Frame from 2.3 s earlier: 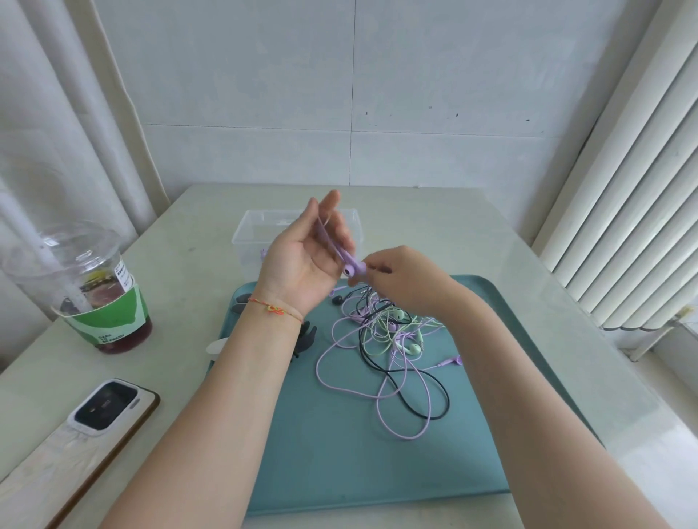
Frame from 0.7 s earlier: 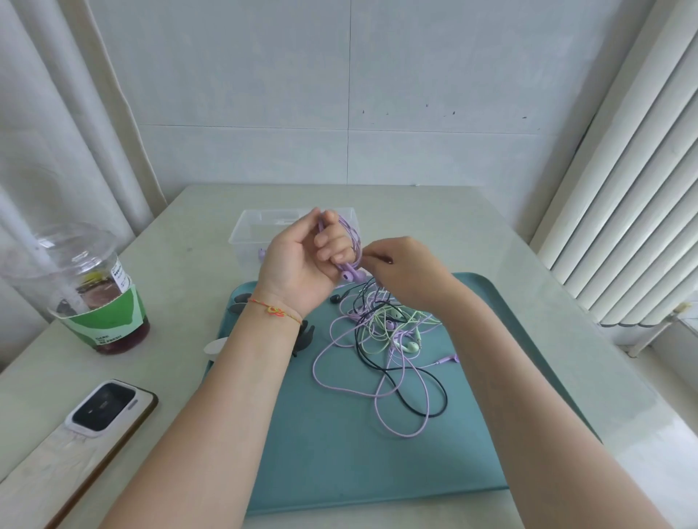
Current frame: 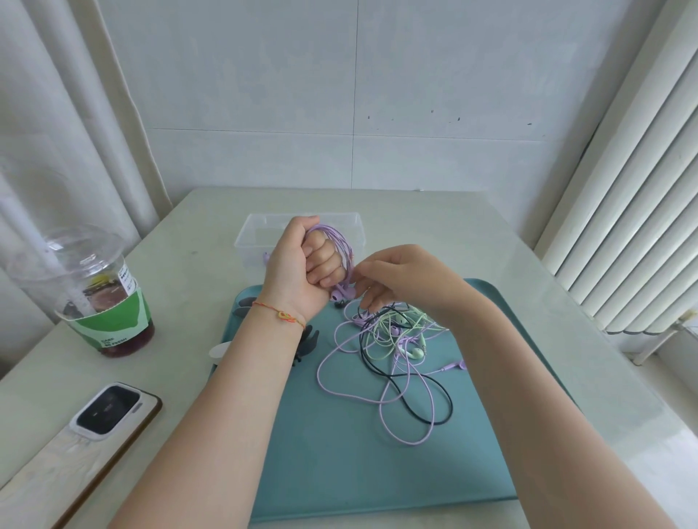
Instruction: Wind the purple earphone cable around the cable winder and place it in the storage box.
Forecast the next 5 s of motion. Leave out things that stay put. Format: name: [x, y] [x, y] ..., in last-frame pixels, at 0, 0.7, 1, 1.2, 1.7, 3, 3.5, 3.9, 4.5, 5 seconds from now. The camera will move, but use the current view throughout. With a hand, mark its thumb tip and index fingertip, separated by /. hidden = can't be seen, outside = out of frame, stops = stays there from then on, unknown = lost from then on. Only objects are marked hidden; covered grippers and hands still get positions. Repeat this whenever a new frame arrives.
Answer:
purple earphones: [342, 253] [349, 253] [350, 258] [355, 253] [306, 287] [327, 287] [345, 257] [352, 261] stops
gray cable winder clip: [245, 307] [245, 307] [245, 307] [245, 307] [245, 307] [287, 307] [303, 220] [287, 229] [309, 249] [314, 255]
left hand: [318, 222]/[303, 253] [326, 226]/[309, 258] [325, 220]/[331, 258] [331, 217]/[335, 256] [298, 229]/[287, 279] [283, 296]/[280, 308] [325, 229]/[327, 231] [319, 231]/[312, 222] [330, 237]/[338, 256] [322, 239]/[337, 261]
right hand: [362, 271]/[351, 286] [355, 266]/[347, 274] [366, 255]/[357, 266] [373, 249]/[359, 242] [309, 251]/[299, 249] [321, 257]/[318, 257] [340, 225]/[336, 225] [344, 229]/[340, 228] [338, 239]/[332, 235] [343, 232]/[339, 230]

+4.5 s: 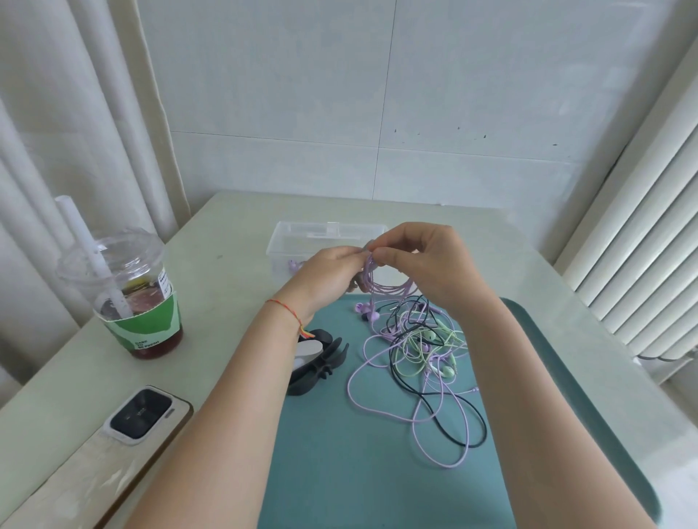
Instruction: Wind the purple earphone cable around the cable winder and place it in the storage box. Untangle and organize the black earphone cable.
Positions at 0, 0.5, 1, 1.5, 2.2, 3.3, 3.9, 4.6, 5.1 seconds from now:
purple earphones: [387, 279] [392, 282] [402, 287] [398, 285] [382, 285] [372, 264] [361, 252] [270, 184] [264, 260]
gray cable winder clip: [362, 265] [363, 271] [373, 282] [377, 267] [368, 256] [372, 229] [362, 227] [286, 165] [277, 246]
left hand: [367, 250]/[376, 271] [359, 253]/[371, 275] [393, 261]/[383, 275] [373, 251]/[385, 255] [377, 231]/[382, 232] [349, 226]/[360, 234] [348, 216]/[356, 221] [278, 248]/[273, 227] [273, 252]/[269, 229]
right hand: [377, 253]/[373, 249] [383, 247]/[379, 245] [394, 247]/[390, 242] [399, 239]/[392, 237] [388, 251]/[384, 242] [386, 252]/[393, 241] [383, 240]/[383, 240] [339, 193]/[336, 190] [328, 258]/[331, 263]

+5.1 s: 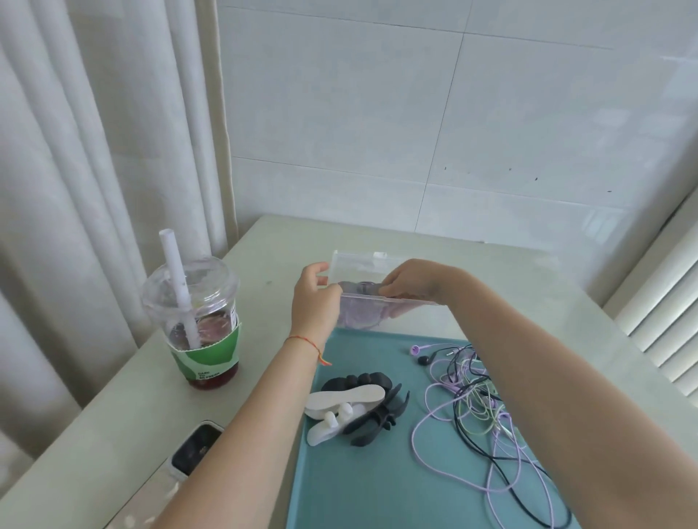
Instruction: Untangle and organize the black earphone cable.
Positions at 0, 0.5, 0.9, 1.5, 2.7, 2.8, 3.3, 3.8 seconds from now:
purple earphones: [360, 309] [433, 329] [525, 354] stops
gray cable winder clip: [365, 291] [440, 319] [536, 354] stops
black earphones: [492, 440] [492, 440] [500, 424] [540, 394] [528, 393] [528, 387] [524, 284] [499, 341]
clear plastic storage box: [378, 292] [404, 296] [411, 301] stops
left hand: [332, 286]/[328, 262] [378, 283]/[391, 278] [464, 354]/[468, 341] [506, 328]/[508, 318] [509, 363]/[507, 341] [504, 358]/[505, 355] [436, 282]/[444, 296] [446, 318]/[461, 329]
right hand: [383, 294]/[385, 300] [448, 264]/[445, 269] [493, 355]/[488, 340] [510, 311]/[502, 311] [517, 286]/[500, 319] [526, 279]/[508, 308] [584, 263]/[547, 301] [521, 348]/[527, 322]

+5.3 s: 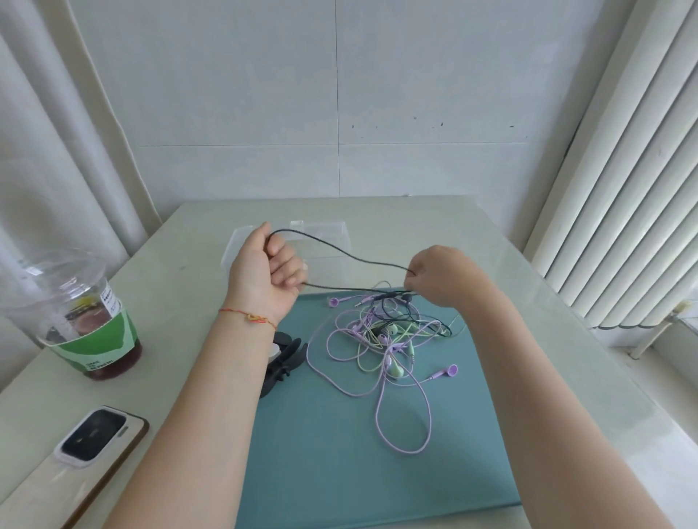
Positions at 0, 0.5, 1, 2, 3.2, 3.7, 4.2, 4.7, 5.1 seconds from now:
black earphones: [360, 274] [397, 279] [382, 299] [356, 267] [366, 274] [374, 281] [364, 295] [375, 301] [383, 315]
left hand: [273, 226]/[271, 251] [337, 261]/[299, 295] [308, 265]/[302, 279] [259, 241]/[265, 240] [356, 256]/[364, 256] [348, 265]/[358, 268] [369, 260]/[381, 257] [349, 260]/[357, 263] [369, 279]/[369, 281]
right hand: [413, 277]/[410, 284] [462, 208]/[442, 227] [423, 268]/[430, 268] [426, 238]/[433, 265] [405, 235]/[381, 194] [413, 218]/[403, 229] [375, 236]/[365, 247] [442, 227]/[441, 206] [382, 258]/[380, 268]

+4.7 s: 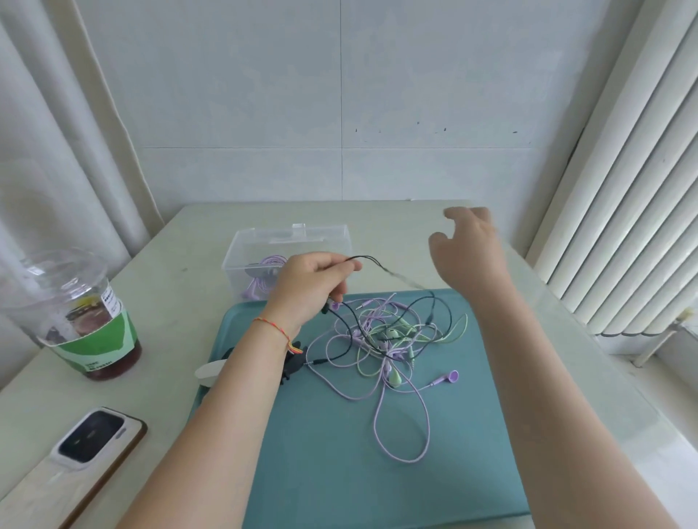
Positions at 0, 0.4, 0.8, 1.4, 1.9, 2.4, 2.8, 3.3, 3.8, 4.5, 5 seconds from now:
black earphones: [376, 305] [384, 320] [387, 304] [384, 312] [389, 314] [384, 311] [397, 293] [391, 309] [385, 295] [383, 301] [389, 302]
left hand: [351, 264]/[359, 267] [371, 283]/[371, 285] [358, 288]/[365, 270] [362, 277]/[372, 263] [339, 277]/[356, 258] [345, 257]/[357, 248] [346, 274]/[358, 275] [351, 265]/[354, 279] [365, 251]/[383, 242] [349, 268]/[364, 274] [360, 246]/[373, 252]
right hand: [444, 232]/[443, 211] [384, 262]/[381, 273] [414, 255]/[408, 265] [384, 272]/[383, 280] [415, 238]/[412, 246] [372, 258]/[371, 269] [428, 224]/[415, 229] [376, 259]/[357, 247] [380, 254]/[367, 264] [364, 258]/[366, 272] [374, 249]/[370, 260]

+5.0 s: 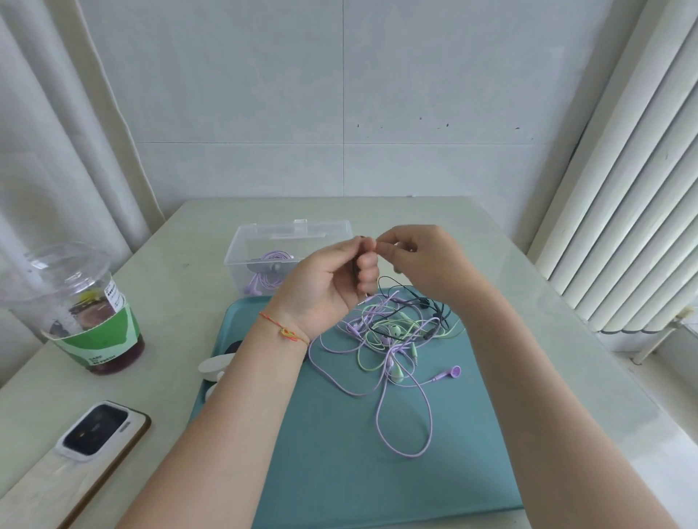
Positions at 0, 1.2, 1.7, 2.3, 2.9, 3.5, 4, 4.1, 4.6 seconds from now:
black earphones: [393, 298] [362, 265] [358, 278] [348, 260] [353, 264] [360, 268] [367, 268] [365, 271] [359, 296]
left hand: [363, 241]/[376, 247] [344, 224]/[366, 216] [363, 259]/[374, 272] [333, 220]/[355, 216] [348, 250]/[359, 263] [364, 251]/[376, 274] [362, 252]/[368, 273] [361, 256]/[359, 278] [347, 272]/[348, 280]
right hand: [377, 245]/[374, 256] [363, 273]/[376, 297] [368, 268]/[376, 278] [361, 267]/[370, 290] [367, 262]/[369, 273] [380, 226]/[379, 242] [386, 248]/[360, 228] [372, 261]/[351, 245] [359, 273]/[353, 269]

